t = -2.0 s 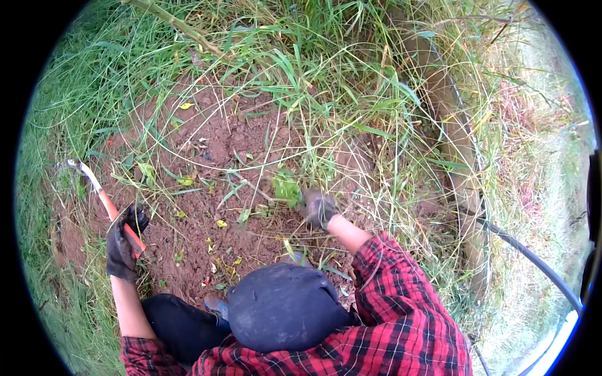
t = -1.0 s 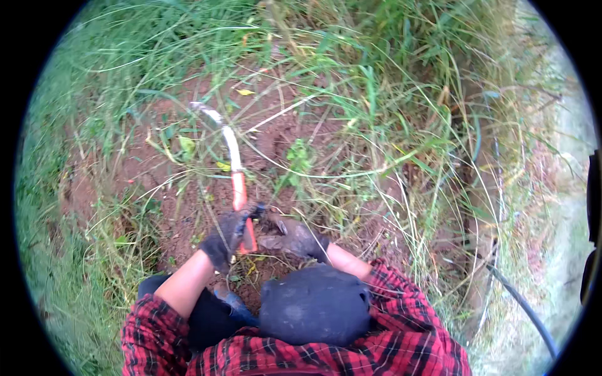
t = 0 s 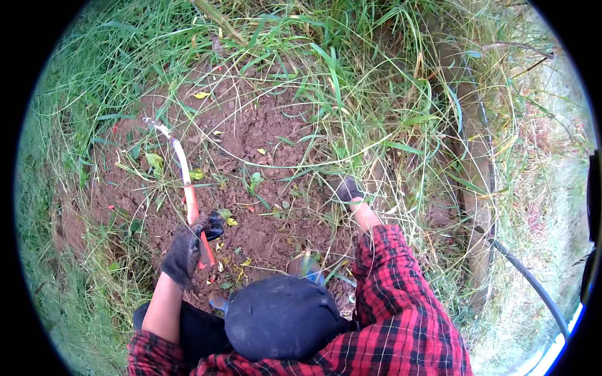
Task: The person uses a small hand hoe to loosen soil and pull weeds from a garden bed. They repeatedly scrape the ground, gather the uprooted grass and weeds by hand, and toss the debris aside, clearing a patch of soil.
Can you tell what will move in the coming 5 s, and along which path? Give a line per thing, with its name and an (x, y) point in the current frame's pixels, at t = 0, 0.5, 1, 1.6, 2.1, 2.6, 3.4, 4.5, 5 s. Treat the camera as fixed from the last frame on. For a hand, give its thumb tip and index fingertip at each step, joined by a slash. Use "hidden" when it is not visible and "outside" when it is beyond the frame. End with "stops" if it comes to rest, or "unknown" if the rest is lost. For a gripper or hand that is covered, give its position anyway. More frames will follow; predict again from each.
sickle with orange handle: (189, 186) (169, 158) (117, 175) (137, 181) (131, 186) (145, 173) (103, 167) (175, 83) (204, 73)
left hand: (199, 219)/(209, 217) (184, 192)/(195, 187) (142, 194)/(154, 186) (151, 205)/(163, 200) (149, 211)/(158, 205) (172, 196)/(182, 191) (131, 180)/(150, 184) (164, 186)/(164, 171) (126, 154)/(117, 153)
right hand: (325, 193)/(328, 186) (266, 181)/(265, 179) (251, 129)/(259, 120) (399, 195)/(413, 193) (388, 189)/(396, 186) (266, 163)/(269, 158) (167, 178)/(163, 156) (201, 137)/(198, 135) (208, 146)/(213, 135)

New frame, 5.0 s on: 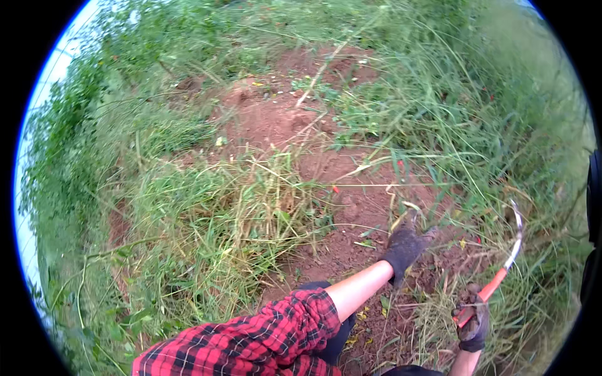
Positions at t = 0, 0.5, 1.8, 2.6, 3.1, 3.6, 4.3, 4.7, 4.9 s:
sickle with orange handle: (504, 271) outside (548, 324) outside outside (529, 375) (504, 364) outside (524, 374)
bundle of long yellow-green grass: hidden hidden hidden hidden hidden hidden (524, 374) (512, 358) (512, 362)
left hand: (428, 229)/(407, 208) (427, 254)/(425, 238) (424, 354)/(430, 333) (422, 356)/(426, 340) (404, 352)/(407, 336) (410, 362)/(418, 347) outside (495, 353)/(508, 339) (493, 352)/(499, 343)
right hand: (476, 296)/(472, 289) outside (538, 327)/(532, 330) outside outside outside (491, 370)/(488, 372) outside outside

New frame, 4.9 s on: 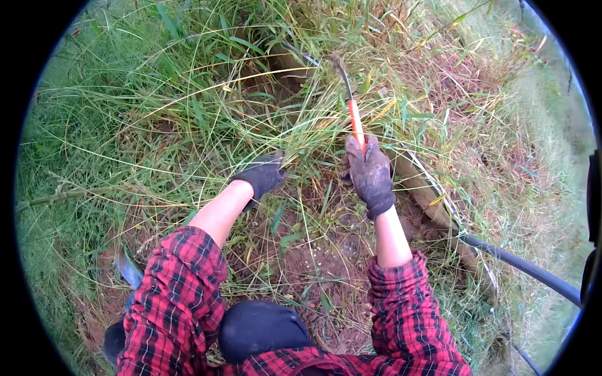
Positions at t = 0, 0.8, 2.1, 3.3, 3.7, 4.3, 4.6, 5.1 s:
sickle with orange handle: (352, 102) (299, 159) (378, 147) (346, 183) (372, 195) (362, 302) (354, 194) (338, 276)
bundle of long yellow-green grass: (296, 143) (272, 153) (282, 197) (231, 210) (213, 240) (211, 241) (214, 241) (217, 240)
left hand: (283, 172)/(279, 155) (281, 152)/(296, 130) (276, 211)/(274, 209) (211, 215)/(211, 216) (191, 251)/(191, 251) (171, 249)/(171, 247) (176, 254)/(176, 242) (186, 266)/(177, 240)
right hand: (349, 140)/(354, 138) (313, 174)/(319, 161) (381, 179)/(389, 179) (344, 200)/(352, 202) (359, 220)/(364, 223) (353, 329)/(358, 332) (349, 218)/(350, 225) (334, 305)/(341, 303)

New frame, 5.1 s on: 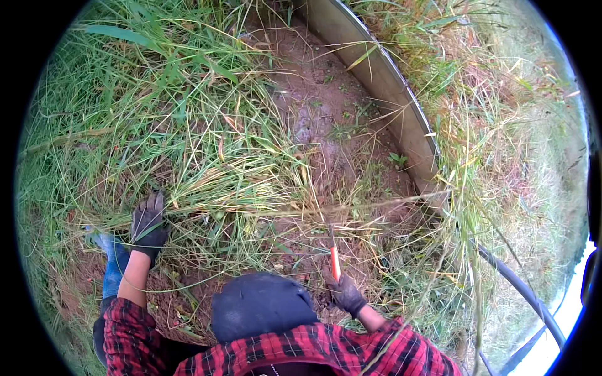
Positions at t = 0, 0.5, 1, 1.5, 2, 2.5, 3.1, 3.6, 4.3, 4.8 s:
sickle with orange handle: (334, 247) (396, 226) (270, 200) (305, 207) (380, 186) (356, 294) (341, 175) (367, 196) (316, 221) (326, 247)
bundle of long yellow-green grass: (207, 193) (222, 191) (198, 191) (190, 186) (190, 186) (190, 186) (190, 186) (190, 186) (190, 186) (186, 205)
left hand: (168, 223)/(160, 192) (181, 226)/(172, 193) (182, 251)/(181, 229) (204, 268)/(201, 239) (238, 267)/(220, 233) (162, 198)/(170, 209) (121, 206)/(138, 209) (118, 221)/(126, 224) (200, 271)/(192, 245) (257, 214)/(254, 214)
right hand: (326, 278)/(332, 275) (378, 246)/(376, 249) (238, 208)/(232, 214) (304, 230)/(297, 230) (377, 201)/(372, 210) (356, 290)/(360, 293) (335, 199)/(336, 207) (357, 227)/(358, 231) (315, 248)/(314, 258) (341, 277)/(331, 281)

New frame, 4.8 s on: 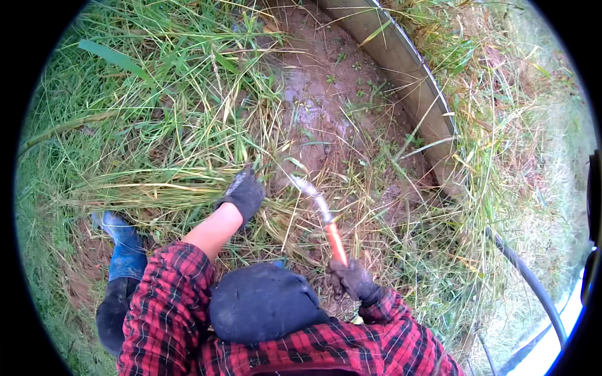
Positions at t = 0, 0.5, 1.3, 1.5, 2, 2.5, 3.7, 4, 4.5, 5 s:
sickle with orange handle: (329, 226) (355, 218) (288, 109) (299, 206) (288, 228) (278, 179) (252, 106) (302, 225) (312, 80) (264, 133)
bundle of long yellow-green grass: (183, 190) (165, 190) (122, 202) (114, 214) (104, 210) stops
bunch of leafy green grass: hidden hidden (263, 90) (240, 141) (226, 143) (192, 157) (177, 183) (167, 204) (169, 221) hidden
left hand: (256, 194)/(253, 194) (217, 193)/(217, 190) (167, 240)/(170, 234) (163, 246)/(165, 239) (261, 184)/(283, 168) (218, 193)/(218, 192) (204, 225)/(203, 224) (203, 248)/(201, 247) (216, 281)/(209, 267) (180, 132)/(184, 100)
right hand: (345, 257)/(335, 261) (355, 241)/(359, 243) (279, 137)/(280, 143) (298, 236)/(308, 238) (301, 265)/(312, 258) (299, 210)/(304, 215) (264, 144)/(272, 154) (311, 252)/(321, 251) (308, 120)/(311, 128) (269, 164)/(284, 162)

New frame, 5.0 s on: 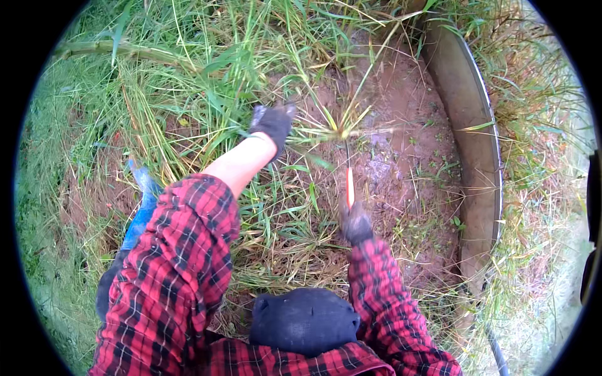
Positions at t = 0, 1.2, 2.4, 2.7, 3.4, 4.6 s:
sickle with orange handle: (349, 169) (321, 284) (346, 242) (274, 129) (338, 268) (378, 307)
bunch of leafy green grass: hidden (228, 218) (212, 180) (204, 181) (216, 201) (216, 232)
left hand: (278, 131)/(295, 102) (242, 263)/(238, 260) (260, 208)/(243, 201) (257, 212)/(243, 207) (288, 248)/(291, 222) (268, 263)/(265, 261)
right hand: (343, 201)/(354, 203) (332, 303)/(336, 297) (339, 277)/(343, 275) (299, 169)/(312, 168) (340, 304)/(350, 302) (370, 328)/(371, 331)

